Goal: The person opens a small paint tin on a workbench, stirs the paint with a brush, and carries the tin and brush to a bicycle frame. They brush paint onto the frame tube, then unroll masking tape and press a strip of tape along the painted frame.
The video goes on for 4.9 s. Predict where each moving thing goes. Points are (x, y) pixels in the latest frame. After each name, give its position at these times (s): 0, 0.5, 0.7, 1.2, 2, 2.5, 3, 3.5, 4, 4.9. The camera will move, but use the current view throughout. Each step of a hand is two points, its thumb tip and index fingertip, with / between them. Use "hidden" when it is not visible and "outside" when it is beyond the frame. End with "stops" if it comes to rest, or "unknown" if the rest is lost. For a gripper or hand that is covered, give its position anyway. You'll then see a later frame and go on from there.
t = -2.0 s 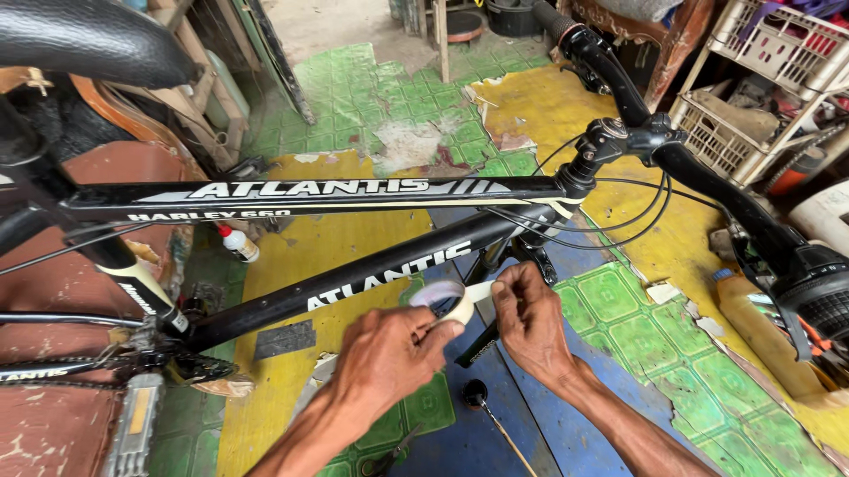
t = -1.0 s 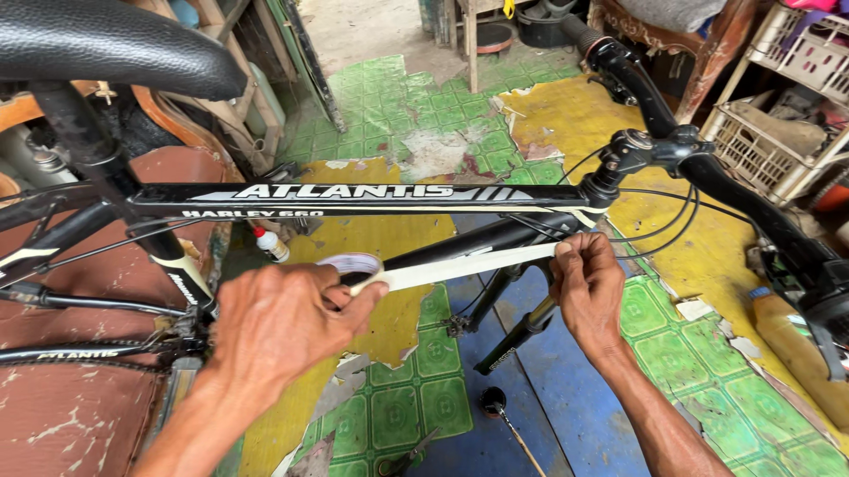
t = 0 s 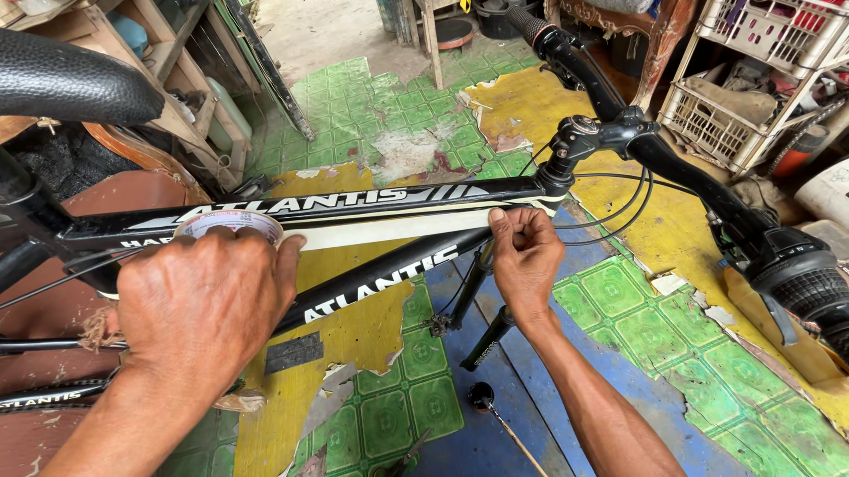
roll of masking tape: (229, 232) (224, 238) (229, 235) (226, 224) (233, 230) (246, 229) (262, 227) (282, 220) stops
crumpled reddish-brown rag: (102, 327) (112, 332) (126, 320) (135, 299) (139, 303) (150, 306) (167, 310) (216, 296) (223, 297) (223, 294)
left hand: (296, 246)/(242, 270) (285, 250)/(250, 290) (278, 260)/(259, 288) (284, 257)/(266, 270) (282, 259)/(267, 276) (292, 263)/(280, 283) (307, 260)/(294, 278) (342, 257)/(328, 262) stops
right hand: (496, 212)/(503, 229) (492, 211)/(496, 224) (492, 209)/(496, 223) (491, 207)/(495, 222) (494, 207)/(497, 222) (505, 207)/(506, 219) (518, 207)/(519, 221) (531, 203)/(533, 215) stops

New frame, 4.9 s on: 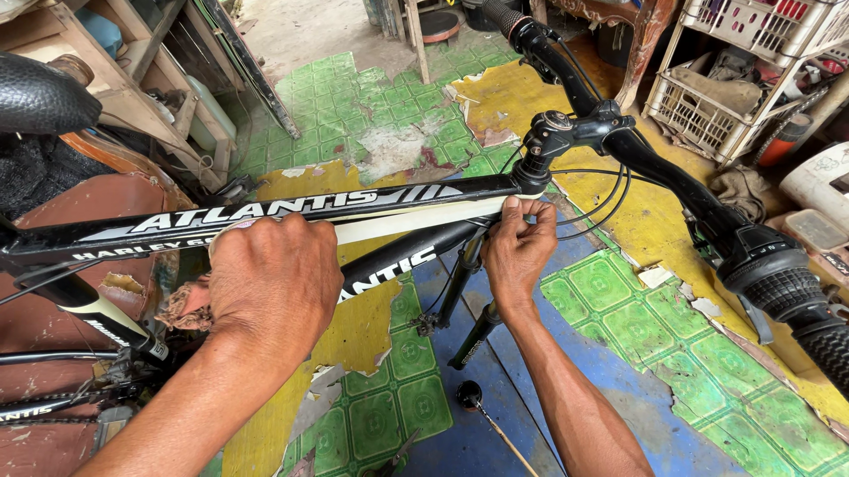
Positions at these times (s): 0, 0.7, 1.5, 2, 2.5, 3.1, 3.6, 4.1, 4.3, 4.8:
roll of masking tape: (255, 227) (253, 231) (252, 230) (254, 232) (258, 238) (258, 238) (261, 238) (280, 276) (295, 297) (265, 248)
crumpled reddish-brown rag: (186, 305) (193, 307) (194, 304) (198, 305) (206, 308) (206, 308) (199, 310) (188, 378) (197, 403) (185, 332)
left hand: (316, 258)/(303, 263) (319, 258)/(307, 263) (319, 259)/(307, 262) (322, 261)/(311, 260) (324, 269)/(313, 272) (323, 267)/(313, 270) (319, 269)/(312, 273) (337, 318)/(327, 329) (345, 345)/(340, 355) (320, 276)/(307, 283)
right hand: (510, 199)/(513, 212) (509, 197)/(529, 207) (496, 200)/(509, 214) (483, 203)/(495, 218) (478, 200)/(489, 219) (468, 202)/(483, 219) (491, 202)/(506, 209) (506, 194)/(506, 183) (509, 193)/(508, 180) (495, 204)/(502, 185)

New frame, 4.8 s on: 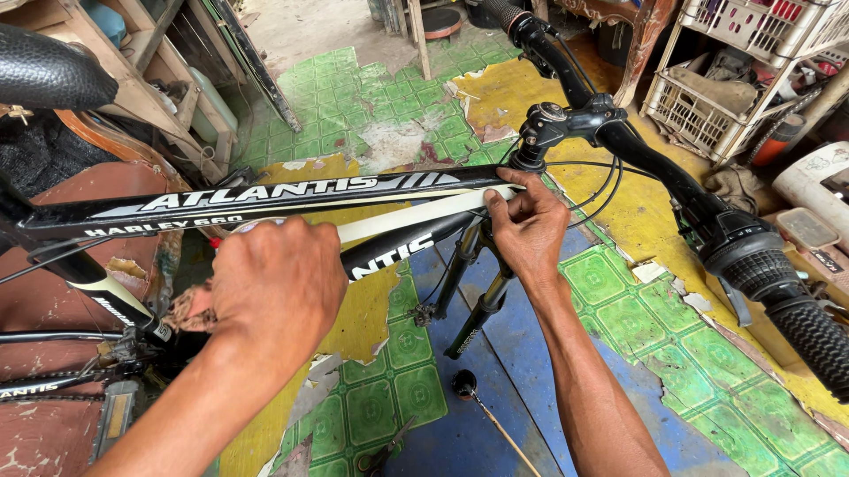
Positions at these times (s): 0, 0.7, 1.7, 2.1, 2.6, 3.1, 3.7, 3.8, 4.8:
crumpled reddish-brown rag: (191, 309) (199, 286) (202, 286) (208, 285) (208, 283) (214, 277) (218, 284) stops
left hand: (321, 259)/(309, 266) (314, 240)/(307, 247) (316, 243)/(309, 245) (321, 240)/(312, 238) (321, 241)/(312, 239) (324, 234)/(317, 230) (329, 248)/(320, 237) stops
right hand: (492, 194)/(499, 176) (474, 193)/(496, 180) (464, 192)/(497, 177) (462, 191)/(497, 177) (447, 195)/(487, 178) (437, 195)/(479, 173) (438, 199)/(480, 167) (441, 197)/(485, 165) (436, 194)/(478, 164)

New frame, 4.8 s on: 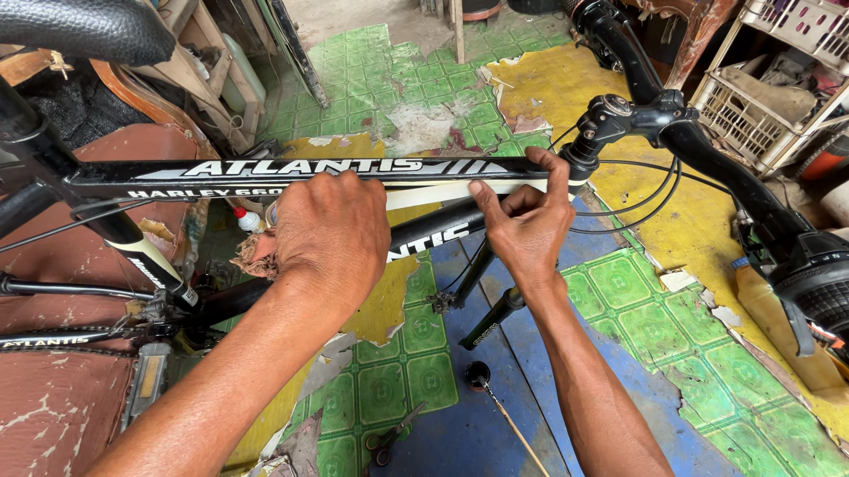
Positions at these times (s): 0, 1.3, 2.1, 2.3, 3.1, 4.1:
crumpled reddish-brown rag: (256, 254) (260, 253) (264, 252) (265, 252) (261, 249) (227, 269)
left hand: (365, 224)/(355, 215) (369, 224)/(362, 213) (370, 221)/(361, 219) (371, 221)/(362, 219) (371, 212)/(362, 204) (364, 219)/(337, 230)
right hand: (479, 184)/(526, 155) (453, 185)/(499, 154) (430, 187)/(473, 150) (416, 186)/(460, 148) (424, 188)/(459, 156) (419, 182)/(447, 156)

